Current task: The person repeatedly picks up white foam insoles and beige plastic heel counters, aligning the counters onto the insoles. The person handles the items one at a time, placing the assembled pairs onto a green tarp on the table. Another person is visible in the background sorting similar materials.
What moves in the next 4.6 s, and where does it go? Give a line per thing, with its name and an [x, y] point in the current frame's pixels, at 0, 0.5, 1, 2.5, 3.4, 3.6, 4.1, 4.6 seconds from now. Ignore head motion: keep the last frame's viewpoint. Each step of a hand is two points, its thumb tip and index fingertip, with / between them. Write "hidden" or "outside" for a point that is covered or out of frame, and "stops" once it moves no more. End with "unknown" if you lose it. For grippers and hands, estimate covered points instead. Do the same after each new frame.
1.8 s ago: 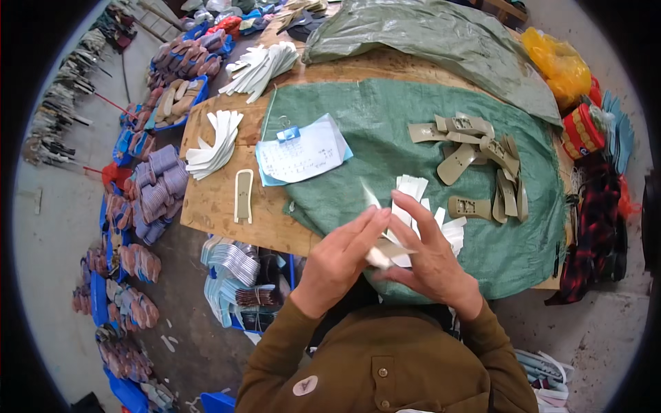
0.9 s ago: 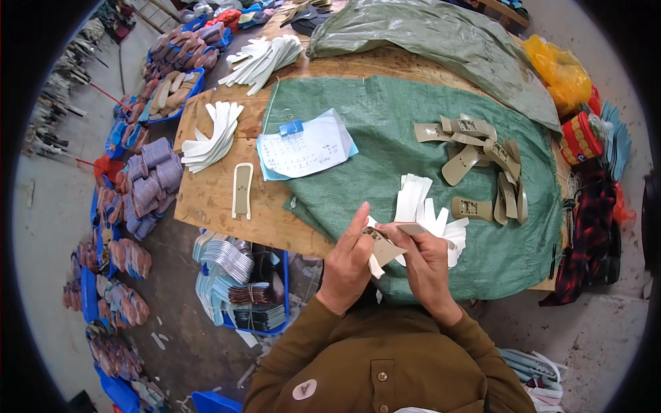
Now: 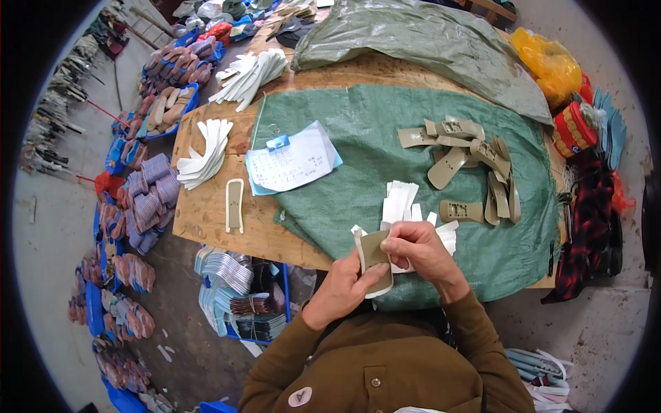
beige plastic heel piece with white edging: [376, 262] [382, 274] [371, 269] [400, 282] [381, 284] [377, 278] [249, 208] [244, 197]
left hand: [382, 268]/[383, 253] [389, 277]/[392, 262] [337, 227]/[353, 243] [403, 283]/[410, 285] [382, 286]/[395, 290] [378, 285]/[394, 280] [259, 224]/[263, 224] [410, 269]/[415, 254]
right hand: [387, 240]/[385, 250] [391, 233]/[394, 249] [371, 264]/[376, 267] [414, 237]/[398, 251] [387, 257]/[373, 249] [392, 250]/[377, 244] [414, 260]/[415, 238] [441, 248]/[445, 246]

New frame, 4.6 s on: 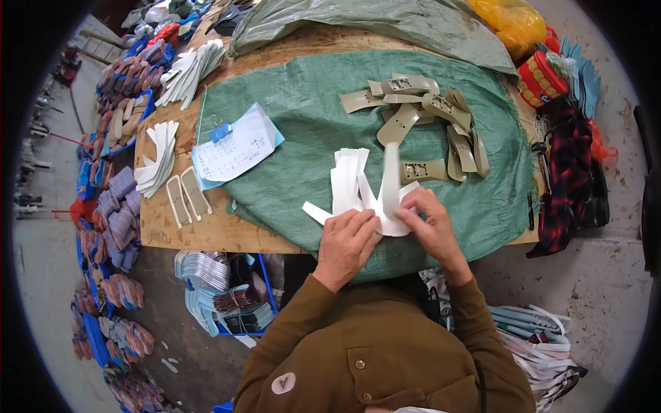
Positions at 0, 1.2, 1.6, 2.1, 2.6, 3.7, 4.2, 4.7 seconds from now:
beige plastic heel piece: [422, 170] [422, 170] [411, 170] [449, 166] [448, 188] [390, 220] [392, 218] [388, 258]
white U-shaped foam strip: [390, 206] [447, 201] [345, 206] [349, 198] [351, 202] [355, 225] [356, 223] [343, 222]
left hand: [375, 238]/[376, 222] [391, 261]/[375, 216] [357, 213]/[369, 202] [347, 199]/[355, 182] [354, 206]/[365, 188] [344, 219]/[371, 209] [347, 218]/[375, 208] [340, 223]/[335, 217]
right hand: [404, 212]/[408, 209] [449, 206]/[445, 212] [405, 179]/[412, 162] [448, 178]/[451, 156] [452, 201]/[458, 186] [382, 235]/[382, 209] [386, 234]/[385, 207] [395, 255]/[389, 239]

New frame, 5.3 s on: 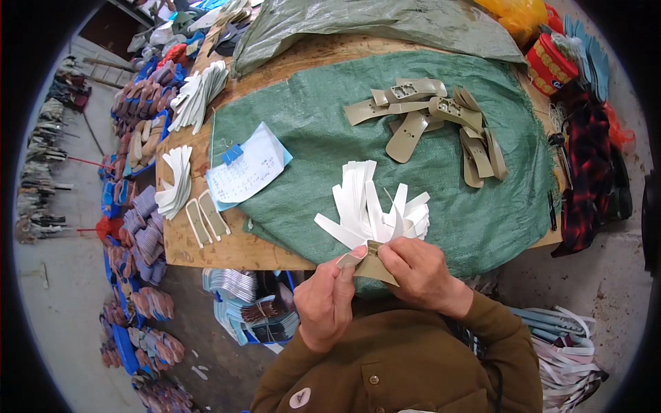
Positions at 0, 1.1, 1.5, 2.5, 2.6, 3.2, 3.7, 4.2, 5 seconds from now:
beige plastic heel piece: [376, 266] [363, 273] [366, 260] [341, 278] [343, 273] [355, 251] [350, 236] [365, 284] [372, 277]
white U-shaped foam strip: [352, 258] [346, 278] [351, 248] [348, 240] [349, 240] [352, 245] [362, 234] [351, 276] [372, 289]
left hand: [348, 268]/[353, 252] [332, 234]/[347, 250] [361, 267]/[363, 259] [346, 258]/[346, 238] [348, 255]/[349, 232] [354, 247]/[352, 216] [360, 247]/[357, 220] [382, 280]/[389, 269] [349, 247]/[355, 234]
right hand: [387, 265]/[383, 253] [372, 287]/[363, 263] [374, 278]/[367, 251] [365, 237]/[358, 235] [362, 238]/[356, 232] [378, 235]/[369, 234] [403, 202]/[386, 201] [374, 235]/[380, 250] [390, 260]/[389, 258]

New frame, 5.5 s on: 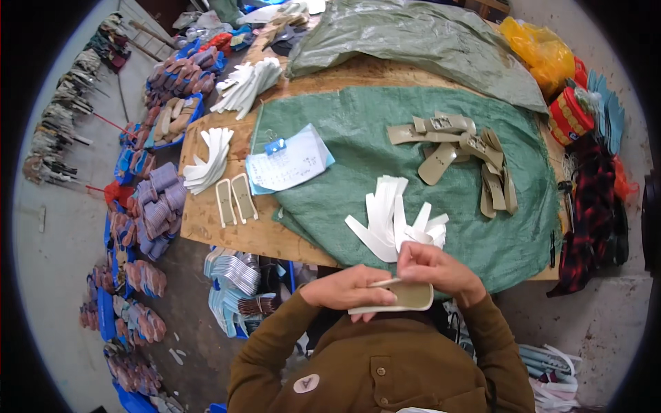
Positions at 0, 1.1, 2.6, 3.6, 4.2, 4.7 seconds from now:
beige plastic heel piece: [395, 296] [392, 258] [222, 168] stops
white U-shaped foam strip: [393, 309] [390, 258] [228, 168] stops
beige plastic heel piece: [509, 192] [509, 192] [509, 192] [511, 197] [504, 232] [422, 243]
white U-shaped foam strip: hidden hidden [420, 229] [400, 242] [398, 247] [389, 245]
left hand: [392, 298]/[394, 300] [370, 241]/[401, 265] [394, 253]/[391, 241] [390, 238]/[404, 231] [379, 234]/[399, 223] [378, 239]/[397, 226]
right hand: [400, 274]/[402, 277] [403, 232]/[392, 213] [438, 229]/[436, 226] [520, 194]/[520, 195] [496, 239]/[501, 229] [416, 256]/[420, 236]

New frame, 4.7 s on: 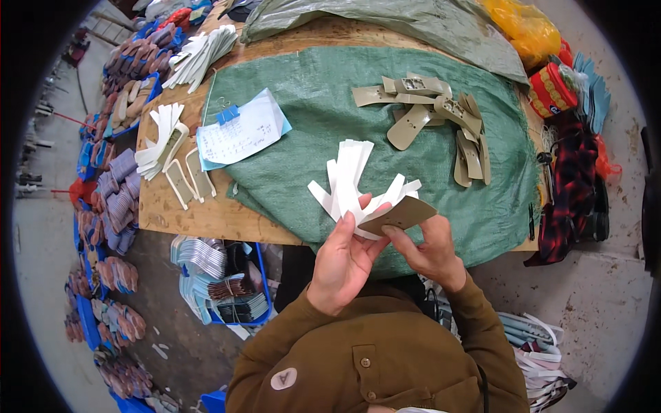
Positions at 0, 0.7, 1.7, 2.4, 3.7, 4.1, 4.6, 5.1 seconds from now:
beige plastic heel piece: [398, 217] [398, 217] [382, 236] [372, 227] [381, 231] [385, 225] [372, 251] [376, 227]
white U-shaped foam strip: [359, 219] [361, 217] [350, 230] [367, 224] [363, 228] [372, 212] [354, 244] [361, 207]
left hand: [346, 213]/[367, 197] [351, 211]/[373, 195] [352, 228]/[365, 220] [337, 213]/[366, 214] [351, 216]/[373, 219] [364, 229]/[381, 221] [359, 223]/[375, 222] [363, 223]/[379, 221]
right hand: [391, 231]/[394, 209] [389, 231]/[394, 212] [387, 243]/[385, 225] [384, 243]/[390, 236] [379, 249]/[373, 230] [378, 249]/[371, 232] [372, 264]/[361, 239] [373, 251]/[367, 229]

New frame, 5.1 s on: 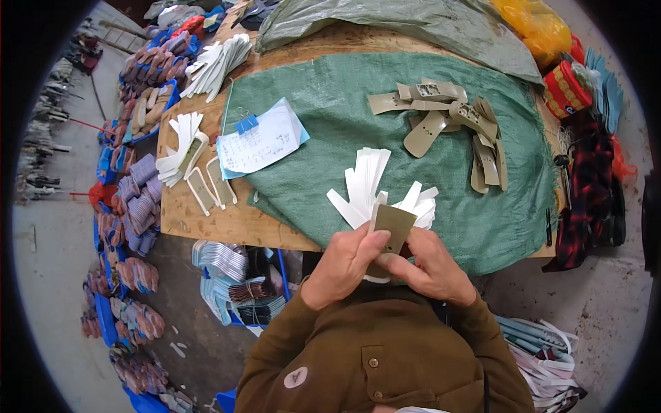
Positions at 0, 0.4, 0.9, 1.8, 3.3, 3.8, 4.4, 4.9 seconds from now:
beige plastic heel piece: [389, 237] [381, 244] [360, 262] [369, 242] [400, 270] [394, 270] [397, 234] [385, 232]
white U-shaped foam strip: [375, 217] [368, 249] [372, 219] [361, 250] [403, 286] [393, 283] [387, 226] [385, 229]
left hand: [376, 233]/[394, 230] [373, 237]/[389, 202] [354, 248]/[366, 224] [354, 237]/[369, 208] [381, 270]/[377, 244] [381, 266]/[373, 271] [394, 237]/[392, 241] [359, 218]/[382, 258]
right hand: [386, 260]/[382, 239] [388, 244]/[377, 215] [377, 222]/[369, 220] [432, 223]/[402, 221] [392, 263]/[393, 255] [395, 244]/[404, 242] [413, 189]/[402, 200] [416, 198]/[399, 190]

